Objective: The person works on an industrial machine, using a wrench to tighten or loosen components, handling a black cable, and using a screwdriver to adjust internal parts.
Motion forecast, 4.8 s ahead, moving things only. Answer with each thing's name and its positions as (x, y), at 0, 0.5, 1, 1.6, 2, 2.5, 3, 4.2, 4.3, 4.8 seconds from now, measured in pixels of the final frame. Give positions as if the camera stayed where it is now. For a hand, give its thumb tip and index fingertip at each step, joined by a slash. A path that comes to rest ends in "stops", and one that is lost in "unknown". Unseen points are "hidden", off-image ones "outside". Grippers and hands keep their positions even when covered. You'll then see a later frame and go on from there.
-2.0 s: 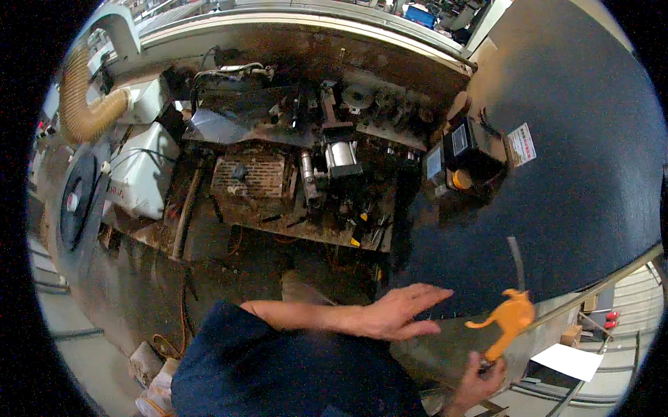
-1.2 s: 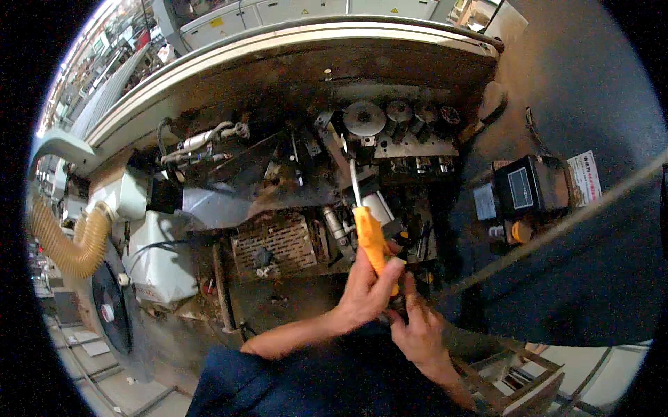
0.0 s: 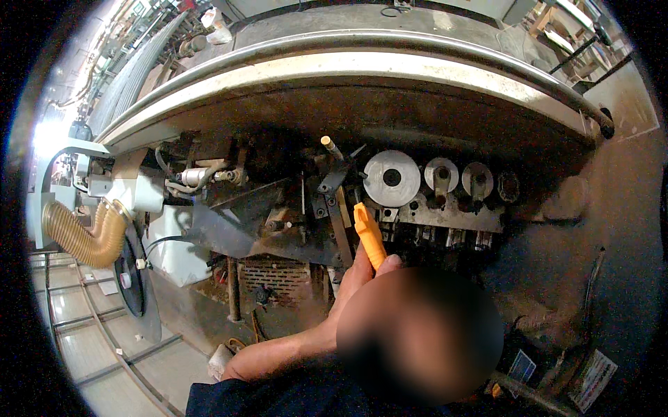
orange air blow gun: (368, 234) (405, 222) (423, 255) (459, 353) outside hidden hidden hidden hidden hidden
left hand: (391, 261)/(388, 253) (426, 263)/(398, 221) (445, 298)/(436, 267) (429, 413)/(451, 372) outside (409, 383)/(415, 370) (381, 367)/(380, 357) (356, 291)/(352, 292) (337, 288)/(332, 290) (255, 286)/(249, 286)
right hand: (389, 321)/(402, 287) (420, 317)/(429, 288) (418, 348)/(434, 319) (416, 406)/(439, 394) outside unknown

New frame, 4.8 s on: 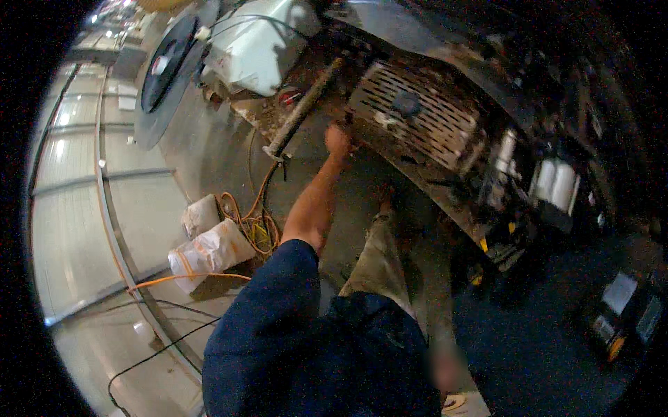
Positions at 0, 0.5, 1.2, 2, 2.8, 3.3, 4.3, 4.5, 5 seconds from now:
red and black hand tool: (291, 98) (342, 104) (385, 94) (618, 185) (634, 140) (616, 118) (612, 96) (612, 98) hidden
left hand: (346, 133)/(339, 130) (347, 104)/(344, 95) (353, 104)/(362, 102) (614, 136)/(622, 167) (614, 139)/(612, 139) (614, 61)/(617, 50) (617, 63)/(617, 63) (628, 67)/(627, 62) (637, 99)/(635, 90)
right hand: (440, 353)/(441, 351) (462, 337)/(463, 335) (417, 164)/(431, 135) (648, 220)/(644, 211) unknown

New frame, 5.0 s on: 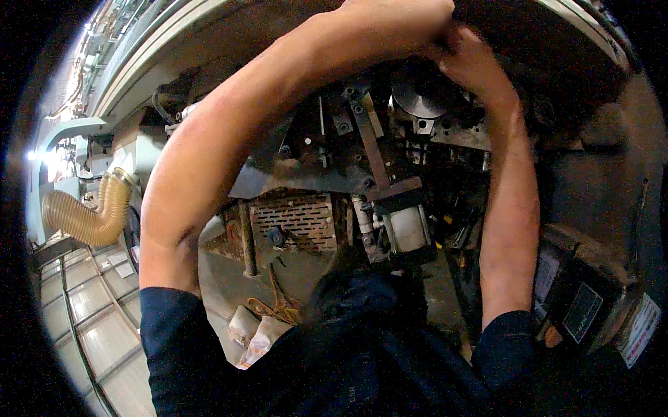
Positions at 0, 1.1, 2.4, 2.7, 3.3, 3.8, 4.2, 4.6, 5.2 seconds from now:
long black edge-banding strip: hidden (171, 196) (230, 234) (232, 231) (222, 180) (184, 215) (161, 179) (152, 197) (265, 160)
left hand: (423, 36)/(413, 24) (194, 196)/(196, 191) (194, 259)/(196, 253) (188, 262)/(186, 259) (183, 206)/(182, 202) (198, 204)/(200, 199) (157, 164)/(160, 155) (151, 180)/(152, 173) (150, 193)/(147, 189)
right hand: (419, 49)/(420, 26) (480, 223)/(489, 217) (213, 279)/(194, 258) (211, 288)/(212, 277) (354, 215)/(353, 203) (374, 208)/(381, 163) (367, 174)/(364, 161) (424, 193)/(421, 164) (304, 219)/(305, 217)

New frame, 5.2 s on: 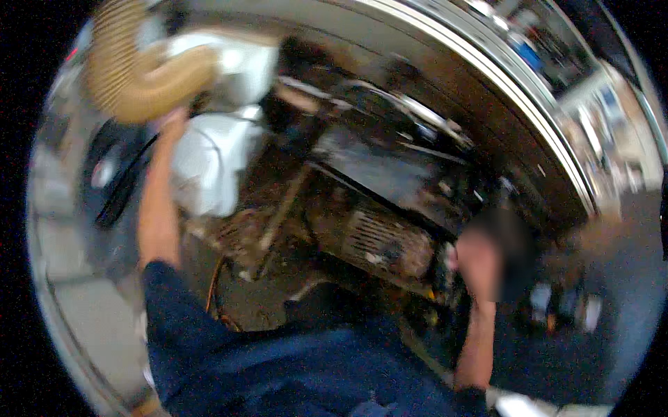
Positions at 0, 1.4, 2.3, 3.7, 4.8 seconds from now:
long black edge-banding strip: (339, 177) (349, 144) (294, 128) (368, 149) (312, 140)
left hand: (183, 116)/(181, 109) (434, 182)/(437, 178) (271, 232)/(271, 225) (449, 309)/(452, 302) (374, 272)/(382, 279)
right hand: (460, 246)/(458, 245) (469, 204)/(468, 201) (427, 185)/(425, 168) (412, 192)/(409, 184) (406, 204)/(413, 205)

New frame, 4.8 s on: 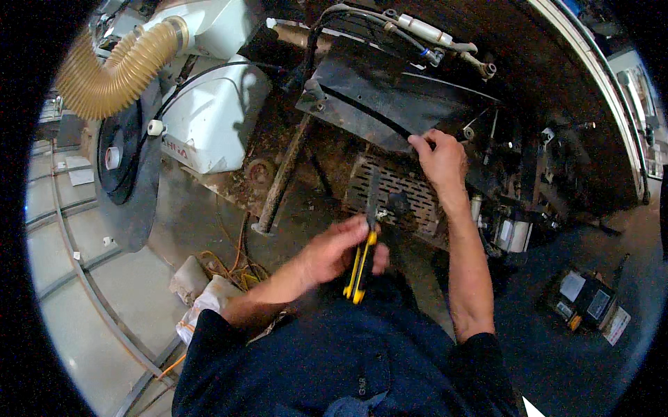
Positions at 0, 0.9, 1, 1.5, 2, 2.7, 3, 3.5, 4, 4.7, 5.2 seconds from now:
long black edge-banding strip: (297, 76) (289, 71) (287, 71) (290, 72) (292, 75) (299, 77) (297, 73) (263, 73) (283, 78) (345, 85) (349, 87)
yellow and black utility knife: (362, 263) (382, 283) (382, 281) (386, 166) (384, 155) (384, 152) (383, 157) (294, 176) hidden hidden hidden
left hand: (363, 228)/(375, 236) (382, 282)/(394, 263) (381, 280)/(393, 258) (389, 177)/(377, 148) (379, 166)/(391, 128) (382, 172)/(391, 130) (379, 176)/(388, 135) (294, 173)/(284, 150) (323, 106)/(323, 88) (455, 103)/(449, 85) (436, 102)/(433, 79)
right hand: (414, 141)/(424, 143) (415, 141)/(422, 138) (415, 141)/(421, 136) (407, 137)/(418, 134) (407, 136)/(418, 138) (407, 135)/(419, 137) (408, 134)/(420, 135) (420, 142)/(427, 136) (456, 238)/(458, 230) (433, 262)/(434, 256) (427, 264)/(426, 258)

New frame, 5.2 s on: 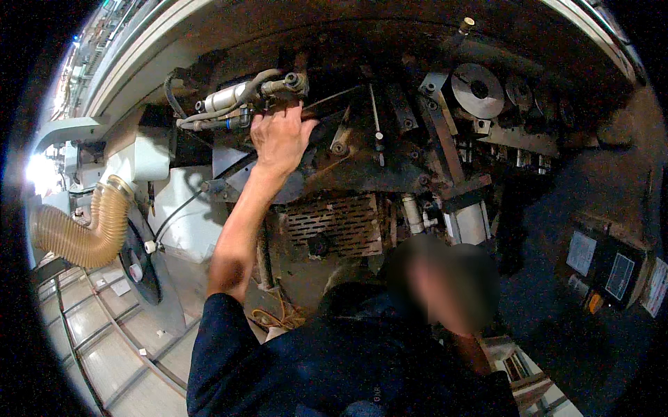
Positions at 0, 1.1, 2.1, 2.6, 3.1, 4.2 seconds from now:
long black edge-banding strip: (232, 169) (201, 191) (203, 177) (210, 181) (189, 193) (212, 177)
left hand: (317, 124)/(297, 107) (295, 129)/(272, 127) (310, 124)/(283, 111) (294, 121)/(272, 104) (264, 142)/(248, 125) (292, 128)/(272, 107)
right hand: (413, 271)/(411, 264) (445, 43)/(439, 49) (454, 43)/(438, 32) (444, 43)/(434, 45) (446, 37)/(430, 33) (450, 32)/(440, 44)

